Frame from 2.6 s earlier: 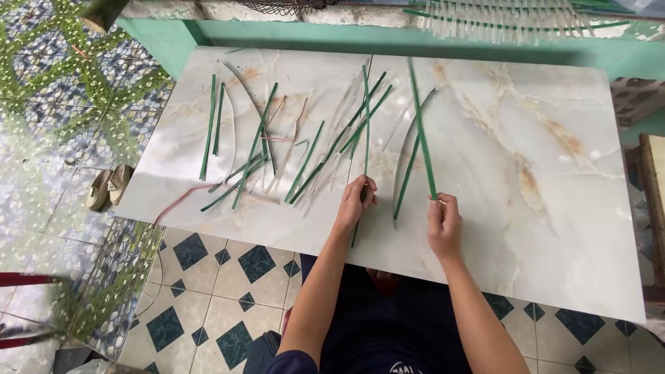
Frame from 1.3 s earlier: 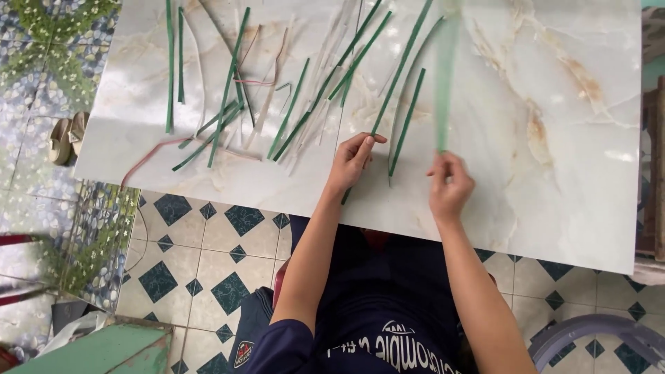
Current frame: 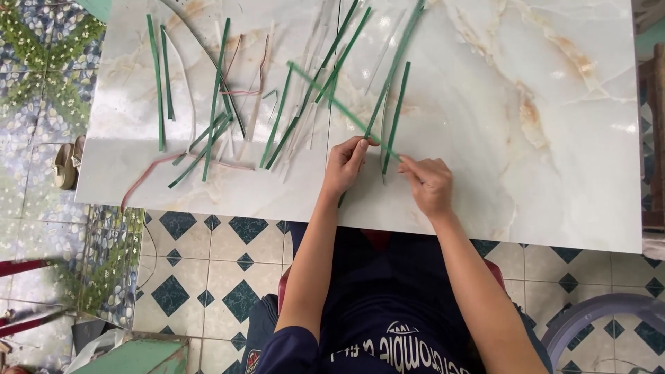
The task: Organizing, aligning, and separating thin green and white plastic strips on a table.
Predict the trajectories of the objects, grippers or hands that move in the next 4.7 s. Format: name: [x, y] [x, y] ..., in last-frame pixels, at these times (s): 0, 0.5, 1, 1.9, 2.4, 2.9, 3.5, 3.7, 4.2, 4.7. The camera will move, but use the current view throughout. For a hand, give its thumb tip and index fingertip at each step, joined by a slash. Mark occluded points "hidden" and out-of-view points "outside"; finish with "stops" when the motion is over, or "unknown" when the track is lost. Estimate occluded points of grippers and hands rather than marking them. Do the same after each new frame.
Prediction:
long dark green plastic strip: [384, 96] [383, 96] [381, 96] [372, 91] [374, 93] [375, 90] [364, 88] [363, 88] [341, 95] [363, 91]
long bright green plastic strip: [345, 110] [376, 77] [346, 107] [354, 99] [346, 131] [411, 87] [387, 78] [383, 85] [405, 100] [381, 92]
left hand: [364, 141]/[376, 145] [365, 141]/[377, 145] [363, 141]/[375, 141] [359, 138]/[372, 136] [360, 139]/[373, 137] [360, 138]/[374, 136] [358, 136]/[370, 136] [357, 134]/[369, 134] [343, 130]/[357, 126] [354, 135]/[368, 134]
right hand: [404, 165]/[399, 156] [421, 153]/[415, 145] [397, 165]/[395, 157] [417, 155]/[412, 146] [404, 163]/[397, 157] [427, 150]/[416, 148] [411, 162]/[402, 160] [406, 165]/[398, 161] [418, 158]/[407, 155] [414, 153]/[405, 152]

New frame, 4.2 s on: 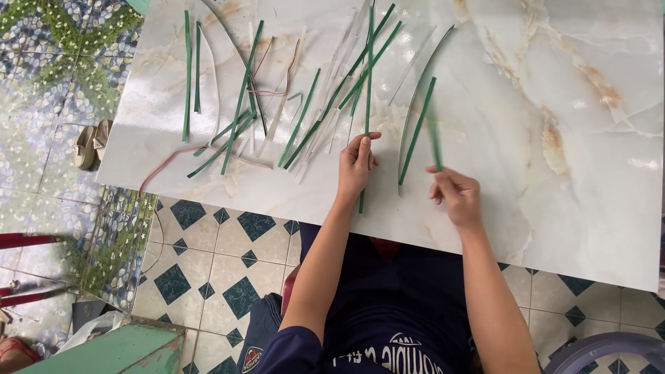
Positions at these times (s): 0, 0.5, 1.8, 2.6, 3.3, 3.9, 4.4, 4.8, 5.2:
long dark green plastic strip: [368, 104] [391, 102] [410, 109] [415, 108] [403, 102] [400, 100] [398, 100] [372, 112] [382, 122]
long bright green plastic strip: [431, 114] [408, 104] [423, 119] [457, 104] [477, 82] [509, 100] [491, 102] [540, 83] [490, 93]
left hand: [367, 138]/[380, 136] [378, 144]/[391, 144] [389, 149]/[397, 142] [389, 147]/[395, 137] [384, 146]/[393, 143] [383, 148]/[393, 146] [382, 146]/[392, 148] [368, 142]/[378, 166] [377, 144]/[382, 171]
right hand: [439, 173]/[428, 168] [435, 167]/[426, 165] [439, 170]/[432, 183] [450, 167]/[442, 178] [451, 167]/[444, 188] [483, 163]/[470, 181] [479, 165]/[469, 185] [491, 164]/[476, 183] [485, 165]/[472, 184]

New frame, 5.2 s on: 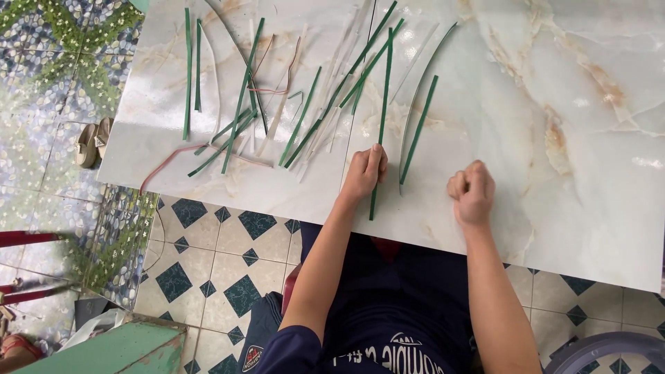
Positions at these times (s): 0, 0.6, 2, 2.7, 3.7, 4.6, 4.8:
long dark green plastic strip: [382, 122] [392, 109] hidden [427, 133] [429, 138] stops
long bright green plastic strip: [492, 92] [420, 106] [573, 171] [474, 138] [535, 144] [496, 142] [495, 131]
left hand: [377, 143]/[383, 171] [382, 152]/[385, 168] [395, 186]/[398, 205] [414, 193]/[411, 215] stops
right hand: [486, 164]/[474, 183] [477, 161]/[464, 181] [497, 208]/[469, 223] [493, 195]/[466, 217] [513, 204]/[486, 222] [506, 200]/[481, 221] [508, 200]/[482, 221]

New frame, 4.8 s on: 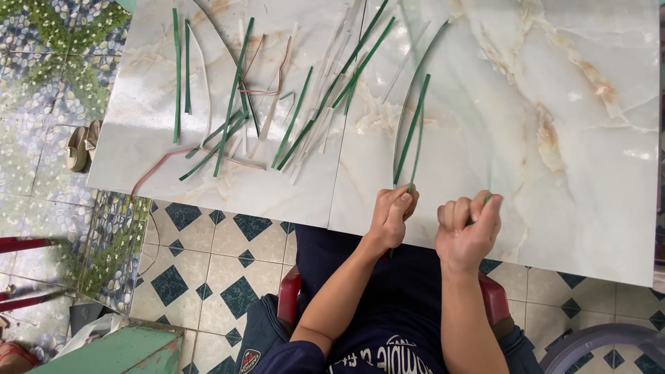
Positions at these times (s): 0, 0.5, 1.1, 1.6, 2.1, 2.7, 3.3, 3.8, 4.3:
long dark green plastic strip: [420, 140] [416, 144] [344, 137] [350, 132] [353, 131] [354, 131] [353, 130] [323, 150] hidden
long bright green plastic strip: [486, 130] [489, 133] [525, 110] [509, 119] [502, 115] [493, 109] [530, 122] [534, 88] [556, 87]
left hand: [407, 193]/[404, 216] [405, 192]/[403, 214] [359, 170]/[362, 183] [363, 169]/[369, 184] [365, 169]/[370, 183] [366, 169]/[371, 184] [366, 169]/[372, 184] [355, 165]/[364, 186] [346, 150]/[357, 173]
right hand: [500, 198]/[475, 220] [495, 195]/[471, 217] [508, 166]/[488, 186] [479, 164]/[461, 185] [500, 162]/[480, 186] [503, 163]/[484, 187] [504, 165]/[482, 187] [509, 173]/[486, 192] [508, 173]/[486, 192]

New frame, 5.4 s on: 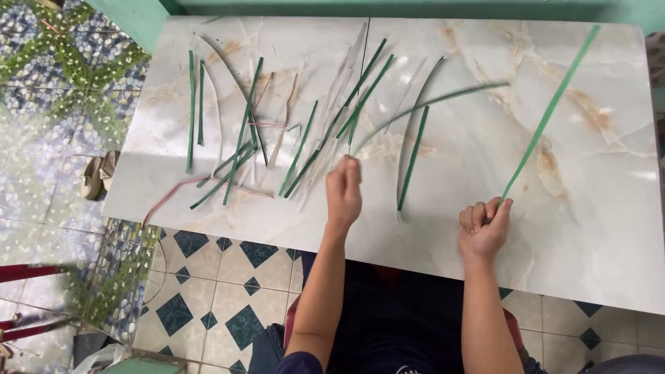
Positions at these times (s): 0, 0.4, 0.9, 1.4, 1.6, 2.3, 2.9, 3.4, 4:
long dark green plastic strip: [376, 131] [410, 149] [351, 137] [352, 138] [363, 138] [339, 144] [337, 141] [295, 173] [351, 159]
long bright green plastic strip: [547, 116] [559, 119] [547, 114] [548, 119] [550, 119] [442, 152] [551, 164] [523, 116] [555, 140]
left hand: [351, 160]/[359, 183] [383, 170]/[383, 193] [349, 164]/[366, 181] [353, 166]/[366, 185] [365, 166]/[375, 189] [350, 178]/[362, 185] [348, 179]/[360, 187] [311, 186]/[327, 198] [348, 183]/[354, 201]
right hand: [513, 200]/[491, 218] [514, 200]/[491, 218] [508, 200]/[489, 218] [512, 202]/[488, 217] [513, 202]/[489, 217] [498, 197]/[482, 217] [502, 196]/[483, 219] [513, 200]/[490, 216] [507, 200]/[487, 216]

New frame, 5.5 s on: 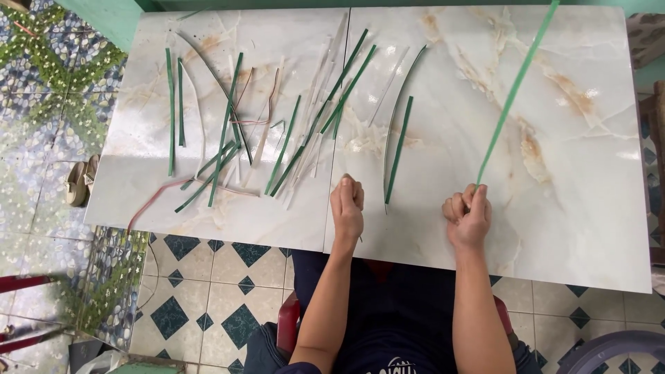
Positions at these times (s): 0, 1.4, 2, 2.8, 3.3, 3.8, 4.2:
long dark green plastic strip: [344, 156] [339, 157] [336, 158] [402, 161] [415, 152] [409, 160] [393, 156]
long bright green plastic strip: [511, 96] [514, 150] [463, 148] [403, 147] [490, 115] [462, 90] [435, 93]
left hand: [344, 179]/[353, 198] [338, 177]/[346, 195] [338, 179]/[347, 194] [371, 184]/[379, 204] [376, 189]/[385, 210] [390, 191]/[396, 214] [383, 191]/[391, 212]
right hand: [489, 186]/[471, 208] [488, 182]/[470, 203] [491, 186]/[472, 206] [462, 183]/[453, 210] [463, 179]/[446, 205] [428, 187]/[419, 219] [433, 183]/[427, 218]

